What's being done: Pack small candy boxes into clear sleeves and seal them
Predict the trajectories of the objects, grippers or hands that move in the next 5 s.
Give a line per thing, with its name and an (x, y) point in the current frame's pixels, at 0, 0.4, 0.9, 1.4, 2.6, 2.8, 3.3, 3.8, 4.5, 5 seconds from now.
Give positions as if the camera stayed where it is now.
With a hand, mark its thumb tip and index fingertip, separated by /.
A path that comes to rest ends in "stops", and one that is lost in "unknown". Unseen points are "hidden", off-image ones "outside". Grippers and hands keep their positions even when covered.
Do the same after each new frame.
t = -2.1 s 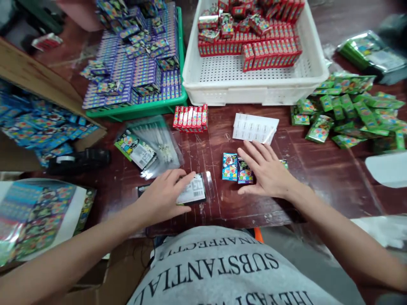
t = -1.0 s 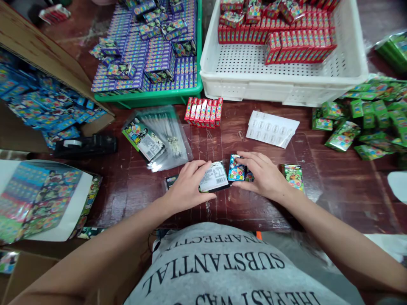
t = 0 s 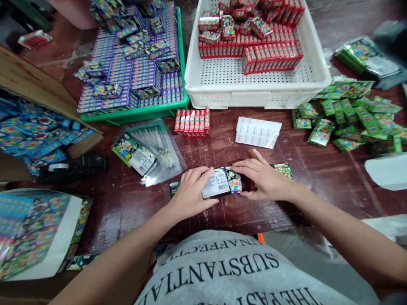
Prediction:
clear sleeve with green printed card: (201, 185) (203, 184) (207, 183) (212, 183) (218, 178) (222, 170) (213, 196) (204, 200) (210, 197) (224, 193)
red candy box: (252, 183) (256, 181) (260, 179) (245, 182) hidden hidden hidden hidden hidden hidden
green candy box: (283, 173) (283, 173) (280, 179) (284, 169) (249, 169) hidden hidden hidden hidden hidden
white sticker sheet: (258, 133) (258, 133) (258, 133) (258, 133) (258, 133) (258, 133) (258, 133) (258, 133) (258, 133) (249, 148)
left hand: (214, 200)/(217, 170) (216, 199)/(219, 169) (221, 196)/(227, 168) (225, 200)/(231, 169) (231, 192)/(235, 166) (238, 182)/(228, 150) (208, 179)/(206, 164) (194, 169)/(197, 169) (208, 168)/(207, 168) (233, 167)/(233, 166)
right hand: (242, 193)/(230, 170) (241, 196)/(231, 168) (264, 198)/(259, 161) (248, 195)/(239, 169) (254, 189)/(241, 165) (246, 181)/(247, 146) (226, 174)/(226, 162) (212, 174)/(210, 170) (227, 147)/(225, 149) (232, 132)/(233, 133)

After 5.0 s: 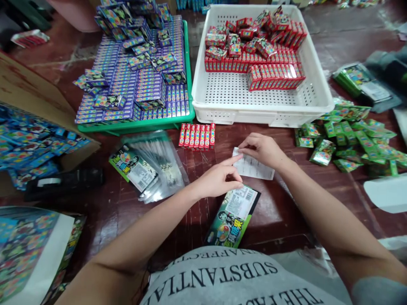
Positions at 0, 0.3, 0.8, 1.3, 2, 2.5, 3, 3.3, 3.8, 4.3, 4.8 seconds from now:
clear sleeve with green printed card: (233, 217) (233, 217) (233, 217) (226, 216) (221, 218) (219, 219) (213, 178) (222, 217) (217, 230) stops
left hand: (241, 187)/(241, 187) (240, 184)/(240, 184) (240, 184)/(240, 184) (225, 190)/(225, 186) (219, 191)/(225, 186) (219, 196)/(218, 181) (187, 189)/(176, 169) (212, 209)/(204, 194) (208, 204)/(206, 201) (209, 200)/(208, 198) (211, 198)/(211, 197)
right hand: (239, 150)/(239, 150) (242, 157)/(242, 157) (247, 163)/(242, 165) (233, 186)/(237, 188) (225, 188)/(228, 190) (223, 191)/(219, 186) (247, 186)/(278, 163) (232, 194)/(264, 160) (230, 202)/(258, 173) (226, 203)/(251, 163) (232, 208)/(253, 170)

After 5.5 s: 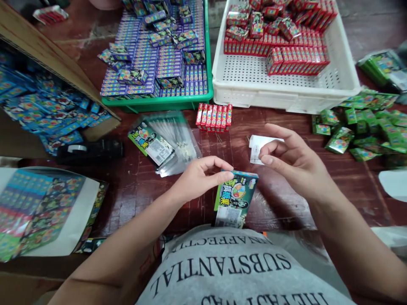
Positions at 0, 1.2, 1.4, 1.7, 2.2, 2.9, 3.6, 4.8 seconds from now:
clear sleeve with green printed card: (234, 199) (234, 201) (216, 189) (102, 190) (122, 192) stops
white sticker sheet: (270, 152) (270, 152) (270, 152) (276, 154) (249, 168) (245, 168) (259, 155) (259, 149)
left hand: (233, 176)/(232, 171) (233, 177)/(234, 171) (202, 164)/(203, 155) (102, 158)/(105, 150) (242, 158)/(240, 147) (227, 149)/(222, 159) (241, 140)/(239, 139) (195, 141)/(191, 130)
right hand: (265, 160)/(266, 129) (245, 177)/(238, 156) (251, 162)/(251, 132) (278, 151)/(279, 142) (262, 162)/(260, 155) (261, 151)/(259, 159) (272, 148)/(272, 147) (275, 143)/(275, 141)

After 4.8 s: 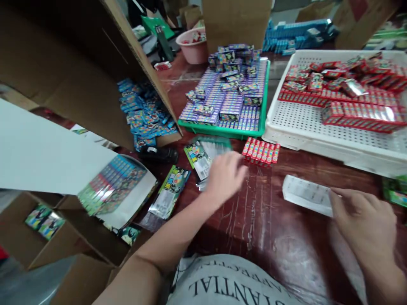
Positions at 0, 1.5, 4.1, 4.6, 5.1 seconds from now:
clear sleeve with green printed card: (198, 159) (231, 211) (235, 197) stops
left hand: (245, 168)/(242, 158) (241, 203)/(239, 206) unknown
right hand: (331, 194)/(331, 191) (242, 189)/(241, 184) (228, 121)/(231, 97) (245, 130)/(245, 116) (241, 157)/(243, 132)

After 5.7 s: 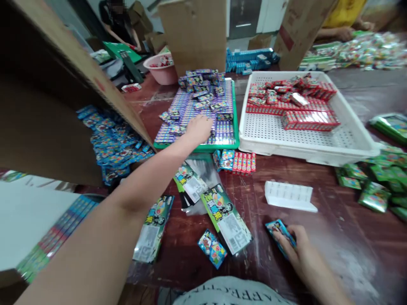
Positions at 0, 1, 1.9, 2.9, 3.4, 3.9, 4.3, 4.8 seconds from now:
clear sleeve with green printed card: (226, 219) (226, 219) (226, 219) (226, 219) (226, 219) (226, 219) (239, 210) (250, 217)
blue candy box: (280, 236) (314, 240) (282, 225) (282, 225) (282, 225) (282, 225) (283, 227) (288, 234)
purple candy box: hidden (280, 225) (300, 229) (300, 229) (300, 229) (300, 229) (300, 235) (306, 243)
red candy box: hidden hidden (256, 157) (325, 237) (325, 237) (325, 237) (323, 239) (320, 241)
green candy box: hidden hidden hidden (368, 194) (372, 225) (355, 255) (355, 242) (355, 242)
left hand: (209, 129)/(210, 123) (282, 239)/(307, 210) (261, 166)/(263, 147) (261, 228)/(295, 214) unknown
right hand: (277, 232)/(283, 232) (318, 257)/(318, 221) (354, 203)/(368, 177) (366, 202)/(382, 182) (377, 242)/(370, 204) (336, 277)/(347, 223) (295, 250)/(286, 219) (305, 256)/(295, 231)

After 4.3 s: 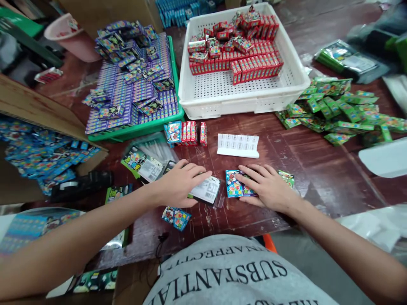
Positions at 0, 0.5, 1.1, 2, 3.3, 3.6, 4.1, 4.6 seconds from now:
clear sleeve with green printed card: (193, 182) (204, 185) (211, 184) (218, 183) (237, 185) (228, 199) (218, 202) (214, 201)
red candy box: (266, 183) (264, 186) (262, 188) (253, 185) hidden hidden hidden hidden
green candy box: (286, 180) (286, 180) (279, 181) (269, 182) (253, 160) hidden hidden hidden
left hand: (196, 199)/(213, 176) (213, 201)/(220, 172) (222, 201)/(227, 170) (231, 199)/(236, 169) (247, 184)/(230, 156) (225, 184)/(221, 163) (202, 175)/(204, 176) (200, 173)/(202, 170)
right hand: (242, 200)/(235, 177) (250, 202)/(242, 185) (254, 201)/(246, 176) (260, 196)/(251, 175) (258, 174)/(261, 153) (239, 173)/(236, 167) (230, 176)/(231, 170) (221, 176)/(218, 170)

